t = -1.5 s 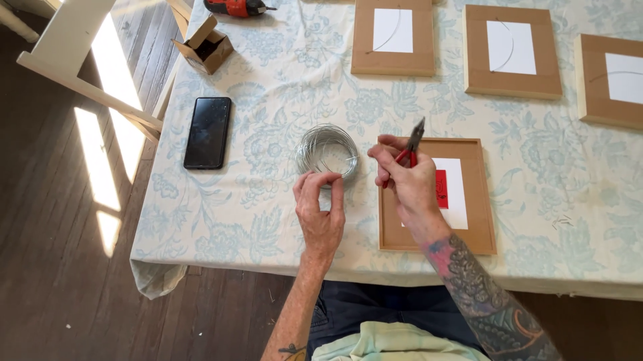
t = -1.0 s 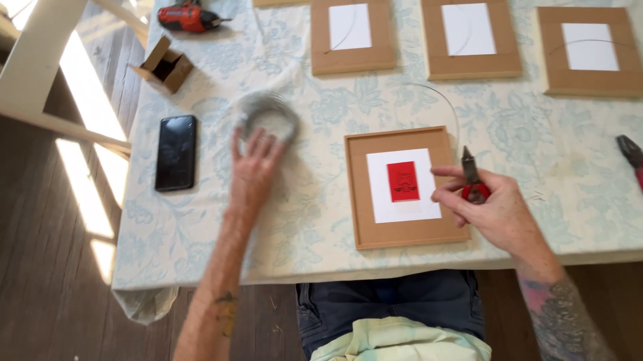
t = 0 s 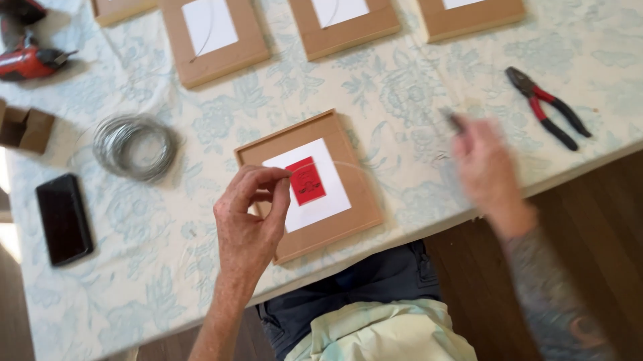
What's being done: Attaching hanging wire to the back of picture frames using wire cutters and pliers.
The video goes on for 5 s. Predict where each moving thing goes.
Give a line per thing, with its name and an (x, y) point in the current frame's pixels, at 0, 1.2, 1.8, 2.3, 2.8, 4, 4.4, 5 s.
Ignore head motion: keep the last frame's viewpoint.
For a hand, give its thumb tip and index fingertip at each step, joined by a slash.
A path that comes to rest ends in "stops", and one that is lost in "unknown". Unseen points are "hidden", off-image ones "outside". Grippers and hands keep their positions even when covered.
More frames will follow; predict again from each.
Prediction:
small red-handled pliers: (462, 130) (482, 111) stops
cut length of thin wire: (357, 168) (316, 249) (316, 232) (314, 201) (333, 228) (322, 231) (324, 239) (322, 228)
left hand: (285, 180)/(289, 174) (269, 254)/(273, 251) (257, 244)/(259, 243) (258, 237)/(249, 234) (264, 238)/(252, 232) (259, 236)/(261, 241) stops
right hand: (449, 140)/(448, 121) (367, 223)/(357, 225) (363, 206)/(359, 199) (362, 194)/(357, 180) (356, 182)/(348, 169) (376, 198)/(375, 197) (376, 214)/(382, 210) (378, 201)/(374, 195)

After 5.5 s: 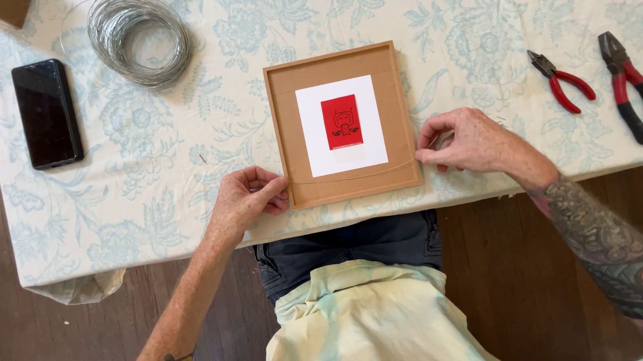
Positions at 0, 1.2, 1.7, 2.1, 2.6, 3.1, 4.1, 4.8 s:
small red-handled pliers: (559, 79) (559, 79) (559, 79) (559, 79) (559, 79) (585, 67) (470, 183) (454, 188)
cut length of thin wire: (354, 178) (351, 179) (349, 190) (391, 142) (420, 130) (452, 117) (583, 107) (579, 108)
left hand: (286, 178)/(284, 187) (285, 181)/(282, 187) (286, 186)/(281, 190) (446, 299)/(451, 234) (446, 165)/(446, 141) (469, 164)/(470, 157) (495, 210)/(504, 161) (487, 209)/(496, 159)
right hand: (418, 159)/(421, 158) (417, 163)/(423, 162) (412, 163)/(427, 165) (474, 112)/(479, 111) (486, 148)/(493, 124) (574, 75)/(581, 69) (463, 198)/(456, 170) (462, 204)/(439, 184)

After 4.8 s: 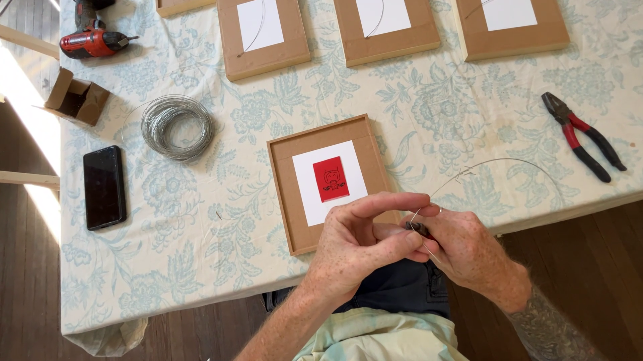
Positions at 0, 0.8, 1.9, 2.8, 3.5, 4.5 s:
small red-handled pliers: (417, 229) (421, 212) (394, 234) (391, 243) (383, 237) (384, 234)
cut length of thin wire: (487, 160) (418, 173) (389, 187) (412, 203) (483, 264) (492, 267)
left hand: (418, 241)/(427, 202) (435, 237)/(415, 206) (412, 242)/(397, 242) (409, 260)/(404, 268) (400, 250)/(401, 252) (398, 243)/(404, 248)
right hand: (421, 242)/(408, 226) (462, 229)/(411, 197) (467, 310)/(496, 335) (423, 211)/(408, 187) (406, 209)/(398, 204) (407, 209)/(398, 205)

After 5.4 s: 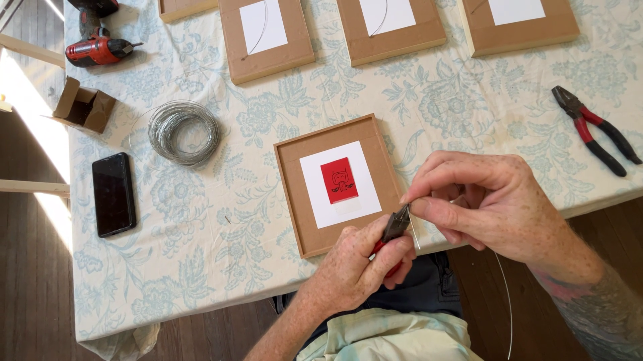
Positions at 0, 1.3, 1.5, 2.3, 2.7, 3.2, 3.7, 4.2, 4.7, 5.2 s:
small red-handled pliers: (392, 236) (343, 205) (360, 208) (377, 223) (389, 220) (391, 226) (391, 228) (387, 222) (384, 229) (390, 242)
cut length of thin wire: (499, 263) (365, 174) (380, 178) (458, 197) (459, 190) (492, 255) (517, 272) (507, 244) (481, 211) (432, 217)
left hand: (406, 239)/(403, 256) (356, 207)/(357, 227) (372, 213)/(373, 236) (382, 239)/(387, 240) (396, 231)/(408, 238) (398, 235)/(404, 246) (406, 231)/(407, 254) (397, 229)/(394, 261) (395, 232)/(391, 263) (401, 247)/(396, 276)
right hand: (415, 207)/(408, 205) (613, 157)/(607, 162) (594, 145)/(574, 137) (389, 226)/(381, 209) (401, 223)/(389, 205) (416, 200)/(405, 196) (417, 202)/(407, 201) (441, 188)/(418, 181) (430, 223)/(433, 214) (443, 241)/(444, 214)

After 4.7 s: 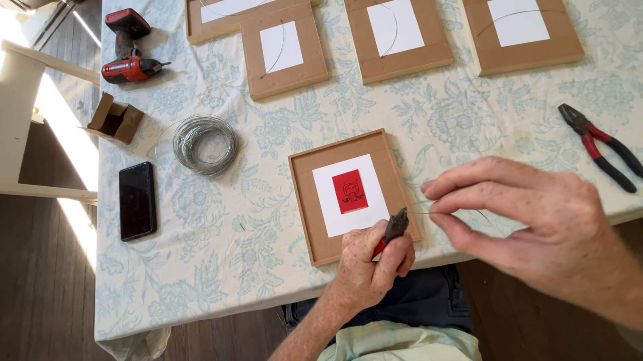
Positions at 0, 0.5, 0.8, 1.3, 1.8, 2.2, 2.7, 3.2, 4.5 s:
small red-handled pliers: (392, 233) (397, 245) (403, 249) (414, 266) (401, 239) (400, 236) (396, 228) (393, 230) (399, 233)
cut length of thin wire: (482, 215) (436, 220) (437, 224) (511, 268) (527, 249) (533, 291) (548, 285) (497, 266) (550, 303)
left hand: (402, 236)/(398, 265) (408, 249)/(403, 277) (415, 253)/(407, 276) (429, 273)/(419, 306) (411, 243)/(410, 274) (412, 238)/(407, 266) (406, 236)/(403, 248) (399, 235)/(393, 257) (405, 237)/(400, 266)
right hand: (434, 225)/(437, 216) (446, 241)/(446, 215) (456, 228)/(453, 208) (427, 240)/(431, 217) (444, 216)/(439, 191) (423, 223)/(423, 204) (428, 204)/(425, 198) (424, 226)/(414, 225) (430, 214)/(430, 195)

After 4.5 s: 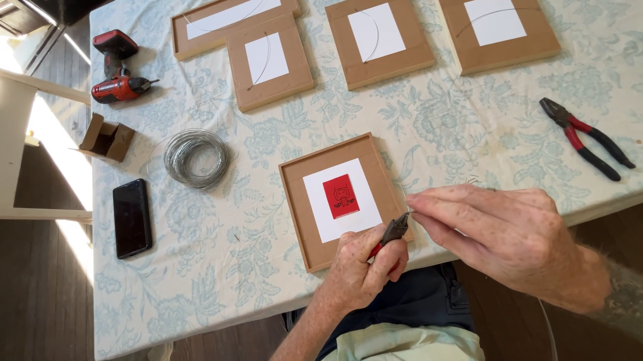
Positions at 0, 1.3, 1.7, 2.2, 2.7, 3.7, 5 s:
small red-handled pliers: (390, 237) (397, 244) (393, 238) (400, 244) (398, 240) (400, 245) (401, 248)
cut length of thin wire: (537, 298) (520, 266) (546, 307) (523, 277) (526, 290) (554, 308) (515, 273)
left hand: (396, 241)/(393, 270) (407, 249)/(397, 272) (400, 245)/(395, 275) (408, 249)/(400, 269) (406, 246)/(400, 274) (407, 251)/(403, 279) (412, 254)/(406, 275)
right hand: (416, 217)/(415, 199) (419, 213)/(422, 234) (428, 226)/(422, 204) (432, 232)/(423, 251) (431, 232)/(425, 210) (434, 240)/(426, 213) (426, 222)/(424, 238)

